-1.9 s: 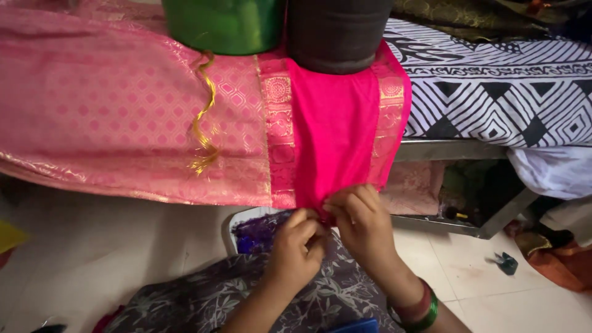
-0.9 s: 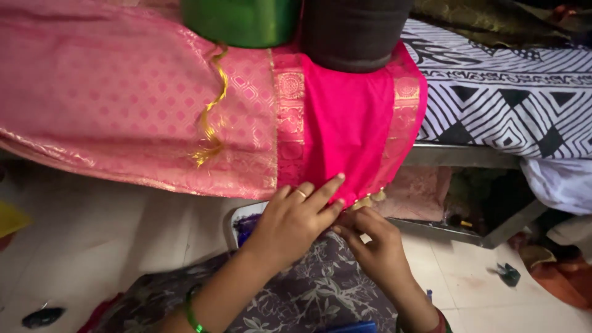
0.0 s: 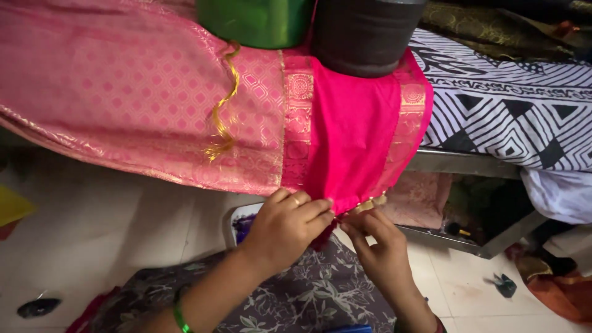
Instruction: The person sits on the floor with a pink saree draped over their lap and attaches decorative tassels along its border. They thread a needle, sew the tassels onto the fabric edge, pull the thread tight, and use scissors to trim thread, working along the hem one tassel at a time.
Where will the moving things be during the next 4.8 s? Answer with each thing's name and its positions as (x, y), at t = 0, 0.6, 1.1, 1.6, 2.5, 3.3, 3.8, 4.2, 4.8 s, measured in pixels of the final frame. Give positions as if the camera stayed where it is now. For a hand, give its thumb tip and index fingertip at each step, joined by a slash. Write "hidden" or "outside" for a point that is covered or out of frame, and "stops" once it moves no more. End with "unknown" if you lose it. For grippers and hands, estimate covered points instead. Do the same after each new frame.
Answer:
black-handled scissors: hidden hidden hidden hidden hidden outside (375, 321) (379, 299) (384, 274)
red silk thread bundle with needle: (321, 239) (322, 230) (335, 216) (325, 238) (324, 246) (327, 217) (326, 221) (325, 229) (319, 224)
left hand: (322, 225)/(328, 214) (323, 208)/(316, 209) (334, 228)/(336, 220) (324, 217)/(326, 219) (331, 222)/(327, 219) (330, 229)/(329, 228) (324, 213)/(321, 213) (316, 204)/(313, 208) (314, 194)/(308, 188)
right hand: (343, 228)/(346, 221) (353, 228)/(340, 219) (349, 237)/(346, 228) (338, 223)/(337, 204) (350, 225)/(349, 220) (339, 260)/(336, 254) unknown

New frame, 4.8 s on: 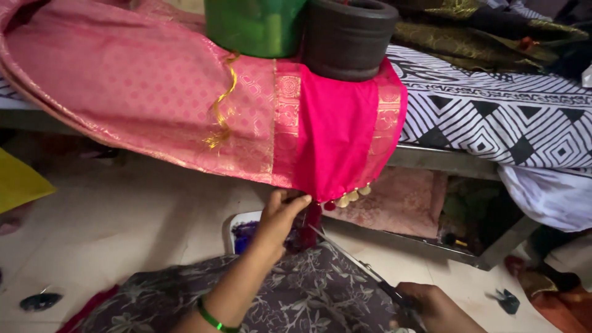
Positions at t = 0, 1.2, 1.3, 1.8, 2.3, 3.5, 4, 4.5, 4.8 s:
black-handled scissors: (375, 277) (371, 236) (369, 235) (373, 249) hidden hidden hidden hidden hidden
red silk thread bundle with needle: (311, 227) (312, 238) (311, 238) (315, 241) (266, 310) (387, 251) (413, 261) (365, 235) (351, 242)
pink saree with gold border: (228, 111) (228, 111) (228, 111) (228, 111) (228, 111) (248, 117) (246, 114) (246, 114) (250, 122)
left hand: (306, 197)/(301, 194) (317, 220)/(318, 224) (316, 221)/(315, 226) (316, 232)/(318, 237) (259, 322)/(266, 328) (330, 205)/(329, 192) (338, 235)/(340, 230) (309, 270)/(308, 267) (320, 210)/(316, 196)
right hand: (391, 319)/(388, 307) (382, 277)/(396, 250) (379, 274)/(392, 246) (385, 280)/(397, 264) outside (403, 224)/(405, 203) (401, 239)/(400, 231) (416, 201)/(412, 200) (350, 231)/(350, 227)

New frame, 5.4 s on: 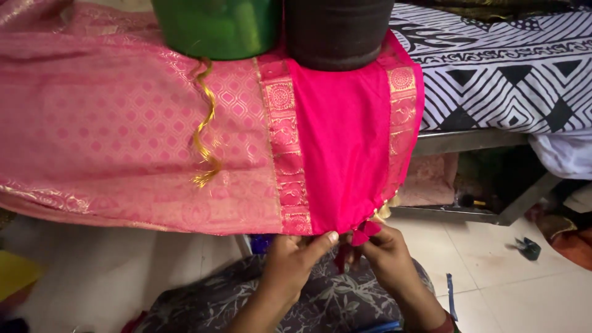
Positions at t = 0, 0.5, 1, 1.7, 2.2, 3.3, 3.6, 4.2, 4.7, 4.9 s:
blue plastic comb: (377, 327) (377, 327) (377, 327) (377, 327) (377, 327) (377, 327) (377, 327) (389, 228) (372, 246) (375, 239)
red silk thread bundle with needle: (343, 257) (336, 262) (352, 244) (337, 254) (329, 237) (329, 229) (324, 246) (318, 250) (314, 232) (312, 258)
pink saree with gold border: (224, 143) (223, 148) (220, 147) (212, 153) (218, 143) (224, 139) (227, 157) (220, 142) stops
left hand: (332, 236)/(329, 217) (330, 234)/(335, 238) (336, 235)/(345, 234) (330, 229)/(345, 230) (321, 218)/(335, 228) (320, 220)/(323, 212) (327, 214)/(326, 201) (325, 214)/(328, 220) stops
right hand: (355, 239)/(347, 238) (342, 244)/(336, 246) (364, 236)/(367, 215) (371, 204)/(373, 204) (410, 163)/(419, 162) (340, 224)/(334, 228) (366, 246)/(352, 247) (382, 250)/(355, 228) (378, 253)/(353, 237) (369, 253)/(350, 239)

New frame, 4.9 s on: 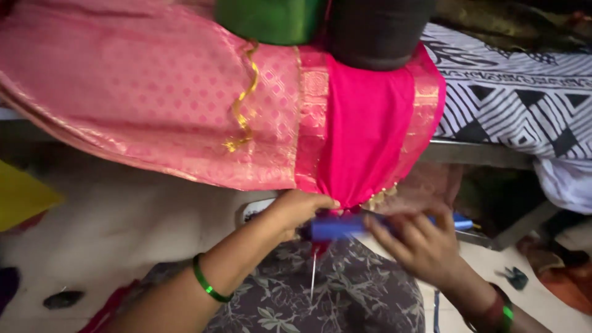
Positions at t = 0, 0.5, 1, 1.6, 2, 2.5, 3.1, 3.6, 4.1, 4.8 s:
blue plastic comb: (388, 226) (377, 230) hidden hidden hidden hidden hidden hidden hidden hidden
red silk thread bundle with needle: (320, 242) (322, 230) (330, 211) (344, 221) (347, 231) (346, 243) (341, 236) (338, 220) (337, 224) (331, 221)
pink saree with gold border: (253, 116) (249, 112) (249, 104) (237, 118) (242, 122) (243, 125) (245, 114) (255, 115) stops
single gold thread strand: hidden hidden hidden hidden hidden (252, 154) hidden hidden (341, 230) (354, 252)
left hand: (335, 203)/(337, 207) (333, 200)/(336, 204) (329, 213)/(337, 219) (334, 216)/(338, 218) (345, 215)/(352, 218) (350, 221)/(347, 232) (340, 215)/(344, 221) (332, 210)/(339, 214) (334, 209)/(339, 216) (328, 209)/(334, 214)
right hand: (378, 242)/(364, 224) (381, 237)/(362, 217) (337, 295)/(335, 290) (343, 220)/(334, 216) (372, 224)/(375, 219) (282, 162)/(258, 150) (373, 259)/(371, 251) (408, 233)/(404, 228) (343, 249)/(350, 228) (392, 255)/(397, 240)

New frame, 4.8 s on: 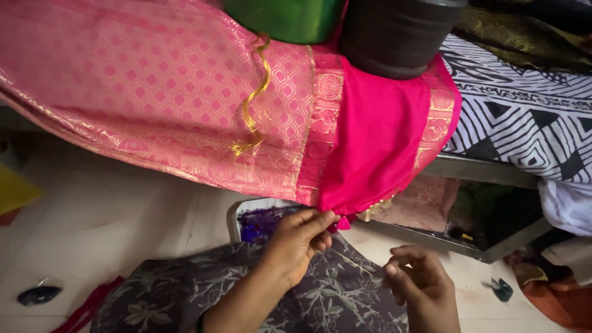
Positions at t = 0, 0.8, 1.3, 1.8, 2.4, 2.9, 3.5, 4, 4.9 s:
red silk thread bundle with needle: (330, 228) (324, 246) (321, 247) (318, 247) (326, 239) (334, 231) (325, 231) stops
pink saree with gold border: (257, 113) (243, 116) (249, 121) (242, 115) (243, 120) (253, 115) (251, 117) (243, 120) (249, 114)
single gold thread strand: (352, 262) hidden hidden (335, 231) (334, 236) (334, 240) (327, 233) (322, 227) (322, 218)
left hand: (328, 216)/(334, 221) (332, 234)/(329, 232) (320, 235)/(318, 227) (325, 229)/(328, 228) (316, 239)/(314, 231) (322, 233)/(324, 230) (327, 235)/(323, 224) (322, 232)/(316, 228) (317, 221)/(313, 220)
right hand: (390, 267)/(396, 252) (334, 239)/(317, 226) (316, 217)/(316, 209) (354, 240)/(348, 233) (320, 228)/(308, 215) (358, 254)/(347, 248) (330, 215)/(326, 208) (332, 227)/(327, 227) (331, 221)/(329, 225)

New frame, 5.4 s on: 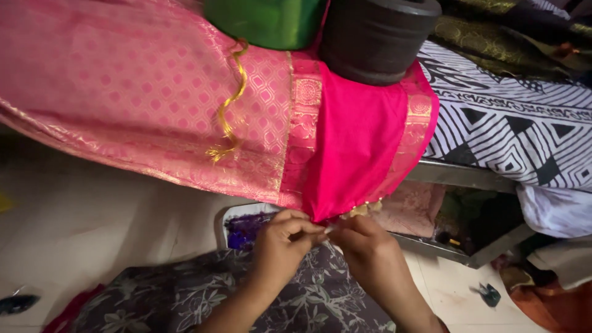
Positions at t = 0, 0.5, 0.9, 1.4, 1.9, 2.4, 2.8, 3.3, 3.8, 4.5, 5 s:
red silk thread bundle with needle: (319, 228) (318, 228) (317, 228) (316, 229) (311, 244) (313, 247) (320, 218) (308, 242) (308, 250) (313, 225) (312, 234)
pink saree with gold border: (240, 120) (239, 120) (237, 120) (236, 120) (241, 120) (238, 124) (236, 118) (245, 118) (241, 119) (240, 112) (253, 121)
single gold thread strand: (327, 229) (324, 231) (321, 233) (323, 234) (325, 227) (315, 227) (326, 222) (310, 213) (328, 235) (316, 231) (312, 227)
left hand: (321, 237)/(319, 231) (311, 229)/(309, 230) (313, 233)/(311, 229) (319, 248)/(316, 239) (310, 229)/(320, 214) (306, 222)/(298, 223) (317, 223)/(318, 220) (309, 223)/(310, 224) (319, 234)/(315, 232) (302, 228)/(300, 228) (306, 238)/(305, 237)
right hand: (335, 240)/(333, 232) (324, 240)/(314, 221) (325, 235)/(324, 226) (329, 225)/(330, 223) (330, 236)/(329, 229) (340, 239)/(324, 230) (337, 240)/(333, 233) (322, 230)/(321, 214) (332, 240)/(327, 228) (327, 237)/(329, 236) outside

